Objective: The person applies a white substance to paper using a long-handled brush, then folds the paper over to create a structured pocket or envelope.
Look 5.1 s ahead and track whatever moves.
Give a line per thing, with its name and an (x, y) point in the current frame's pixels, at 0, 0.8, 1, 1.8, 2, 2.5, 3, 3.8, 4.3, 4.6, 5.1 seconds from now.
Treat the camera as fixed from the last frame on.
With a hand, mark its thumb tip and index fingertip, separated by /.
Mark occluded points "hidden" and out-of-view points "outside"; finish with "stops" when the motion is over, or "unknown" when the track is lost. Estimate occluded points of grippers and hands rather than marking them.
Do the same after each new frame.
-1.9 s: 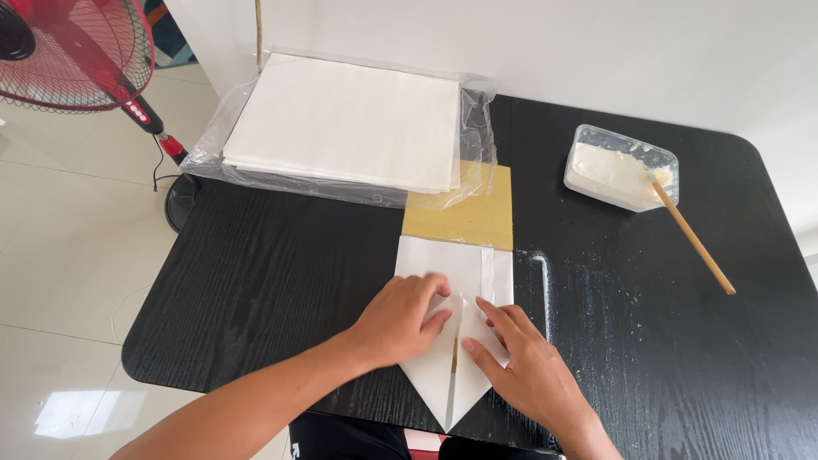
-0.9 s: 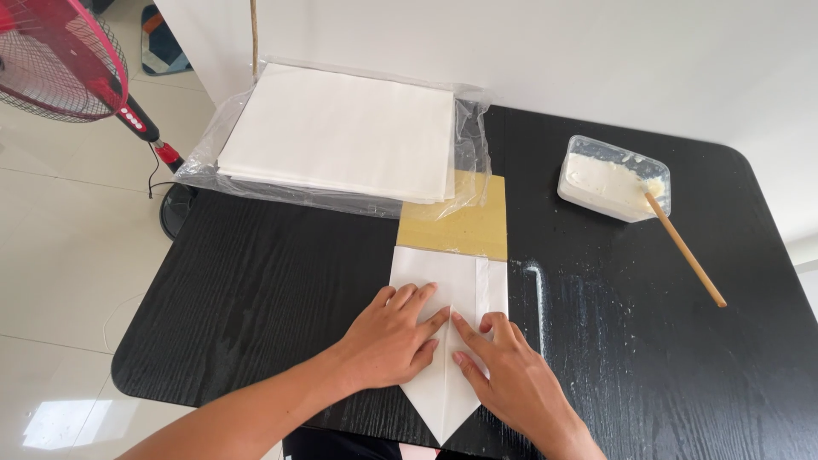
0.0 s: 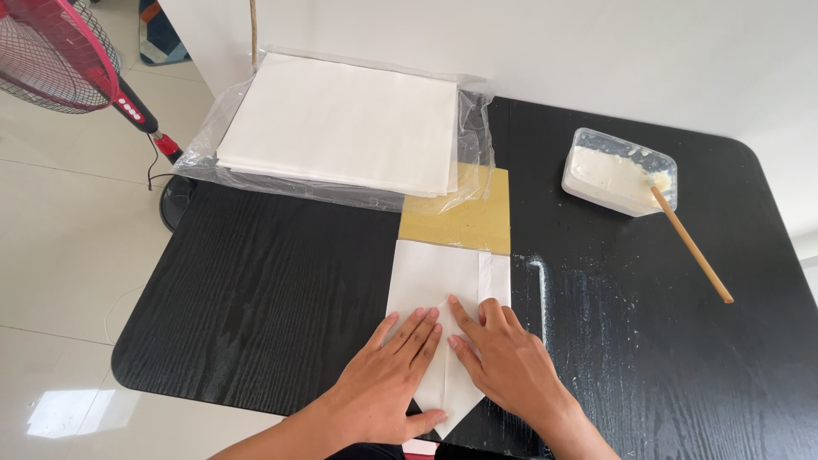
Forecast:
folded white paper envelope: (450, 325) (451, 323) (452, 321) (451, 321) (452, 328) (452, 333) (450, 335) (451, 335) (454, 334) (451, 339) (451, 341)
left hand: (447, 416)/(441, 330) (437, 393)/(447, 344) (437, 397)/(450, 381) (448, 439)/(443, 348) (439, 430)/(444, 387) (429, 419)/(432, 419) (437, 427)/(429, 428) (442, 438)/(445, 439) (449, 453)/(446, 438) (424, 410)/(426, 414) (421, 421)/(428, 406)
right hand: (453, 340)/(452, 299) (458, 402)/(457, 352) (462, 405)/(468, 353) (437, 443)/(455, 377) (451, 433)/(451, 395) (462, 423)/(457, 419) (451, 429)/(447, 433) (450, 440)/(447, 444) (477, 420)/(457, 410) (470, 421)/(466, 411) (471, 420)/(475, 414)

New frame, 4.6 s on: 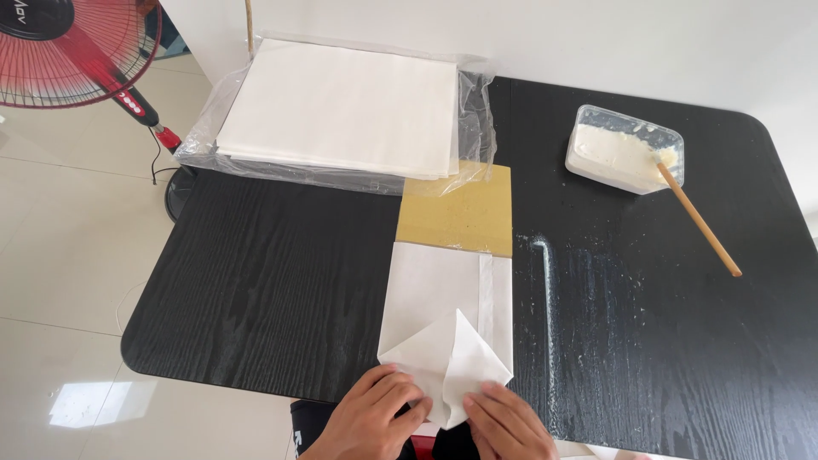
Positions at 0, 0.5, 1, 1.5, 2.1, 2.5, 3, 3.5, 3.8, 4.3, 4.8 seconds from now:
left hand: (422, 402)/(424, 406) (419, 413)/(426, 398) (428, 379)/(431, 347) (448, 377)/(429, 357) (448, 372)/(439, 376) (438, 383)/(443, 355) (440, 349)/(423, 308) (433, 327)/(425, 328) (425, 337)/(430, 337) (417, 344)/(439, 342) (418, 373)/(441, 353)
right hand: (469, 411)/(465, 402) (471, 411)/(474, 405) (472, 386)/(474, 374) (451, 381)/(463, 368) (457, 377)/(456, 378) (458, 374)/(457, 369) (455, 353)/(473, 327) (465, 330)/(465, 333) (472, 348)/(460, 340) (463, 364)/(448, 356) (464, 379)/(439, 363)

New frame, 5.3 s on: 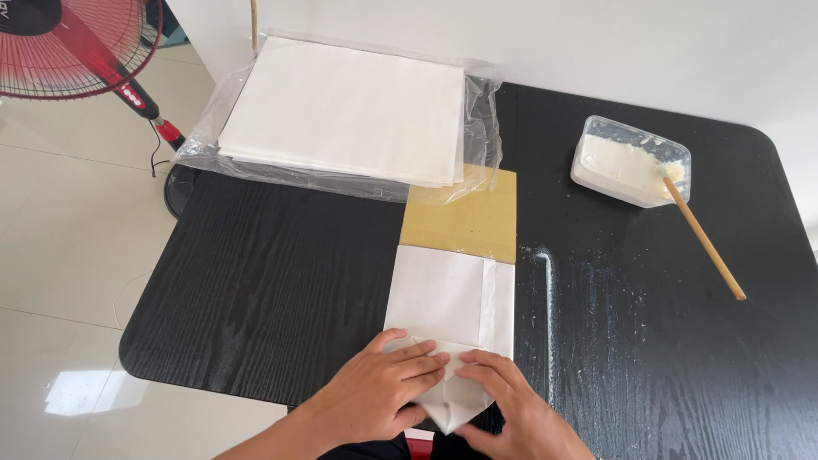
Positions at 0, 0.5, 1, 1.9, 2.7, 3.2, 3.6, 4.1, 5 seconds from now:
long wooden-handled brush: (703, 235) (703, 235) (703, 235) (703, 235) (741, 214) (763, 211) (775, 200) (766, 204) (770, 206)
left hand: (427, 409)/(445, 371) (446, 375)/(442, 349) (417, 384)/(443, 374) (427, 352)/(425, 343) (423, 346)/(415, 337) (424, 342)/(414, 335) (429, 338)/(419, 337) stops
right hand: (459, 428)/(458, 374) (453, 371)/(467, 364) (477, 395)/(459, 384) (437, 435)/(440, 427) (726, 198)/(715, 196) (772, 198)/(741, 203) (816, 205)/(778, 200) outside/(768, 204) (774, 194)/(751, 196)

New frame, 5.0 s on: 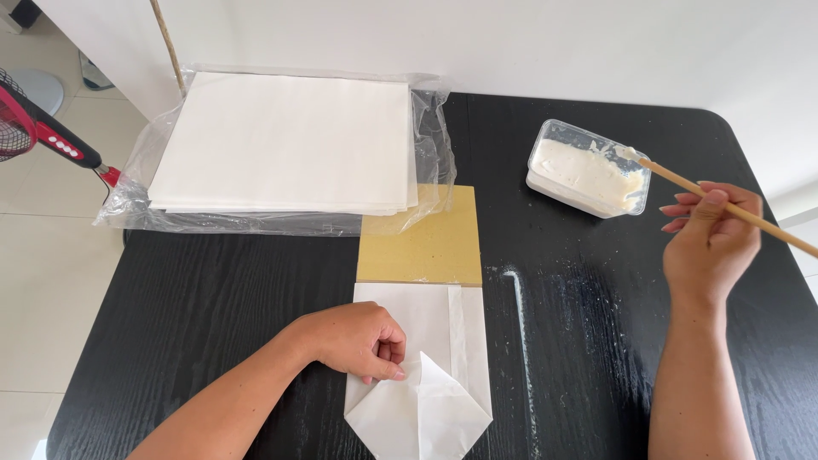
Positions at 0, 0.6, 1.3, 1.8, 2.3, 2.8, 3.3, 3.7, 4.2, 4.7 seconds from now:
long wooden-handled brush: (722, 203) (612, 232) (518, 293) (538, 320) (509, 322) (515, 315) (545, 319) (538, 360) (533, 382) (540, 364)
right hand: (726, 188)/(705, 190) (651, 206)/(613, 227) (520, 296)/(501, 314) (524, 321)/(501, 326) (505, 325)/(485, 331) (518, 315)/(497, 330) (544, 319)/(519, 320) (516, 369)/(504, 347) (519, 387)/(507, 357) (522, 381)/(517, 357)

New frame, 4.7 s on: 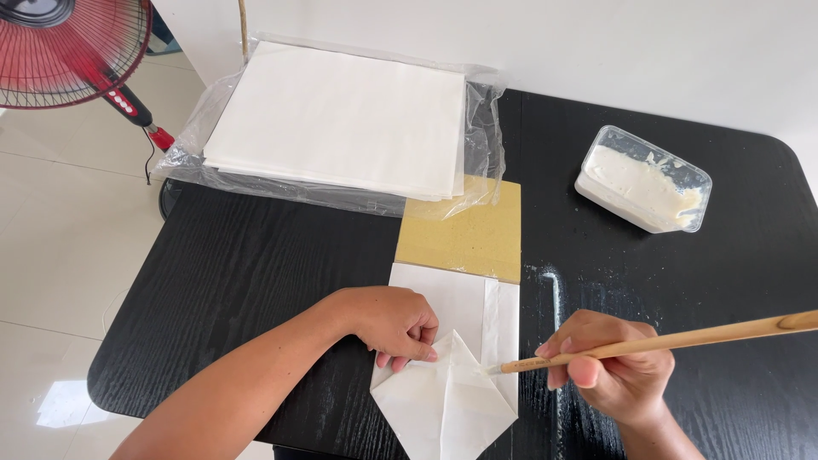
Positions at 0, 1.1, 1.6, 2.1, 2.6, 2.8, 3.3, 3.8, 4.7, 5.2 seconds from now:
long wooden-handled brush: (633, 346) (623, 344) (610, 314) (602, 311) (623, 312) (604, 314) (594, 328) (595, 334) (624, 344) (602, 318)
left hand: (433, 357)/(412, 358) (422, 373)/(405, 365) (414, 378)/(393, 369) (417, 378)/(398, 368) (418, 377)/(394, 367) (418, 378)/(394, 366) (416, 379)/(395, 371) (410, 383)/(392, 371) stops
right hand: (576, 375)/(567, 353) (560, 352)/(549, 337) (569, 330)/(570, 321) (550, 328)/(547, 318) (581, 324)/(575, 322) (552, 328)/(552, 325) (541, 342)/(543, 334) (541, 343)/(542, 339) (559, 344)/(562, 337) (553, 331)/(554, 329)

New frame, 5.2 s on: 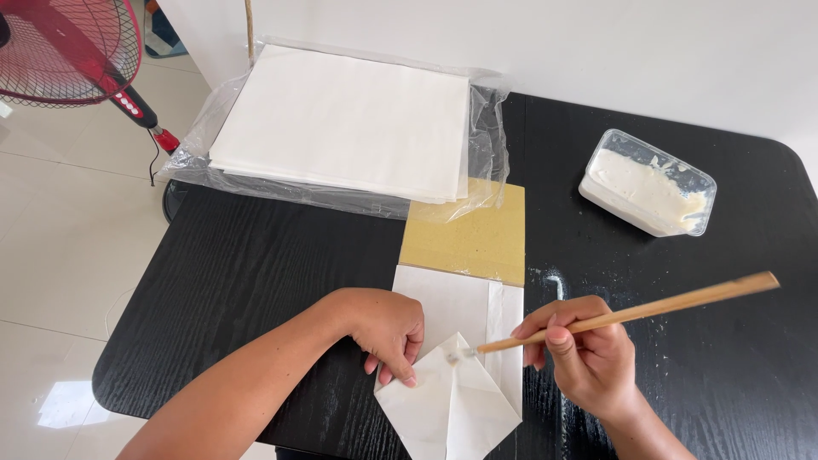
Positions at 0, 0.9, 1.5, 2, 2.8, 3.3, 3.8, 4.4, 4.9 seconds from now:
long wooden-handled brush: (605, 319) (610, 315) (626, 305) (635, 302) (604, 299) (606, 307) (613, 311) (584, 317) (582, 317)
right hand: (556, 332)/(557, 331) (570, 327)/(566, 330) (588, 318)/(580, 317) (602, 313)/(586, 312) (571, 313)/(562, 316) (573, 319)/(565, 320) (576, 320)/(567, 323) (547, 326)/(541, 326) (546, 323)/(539, 324)

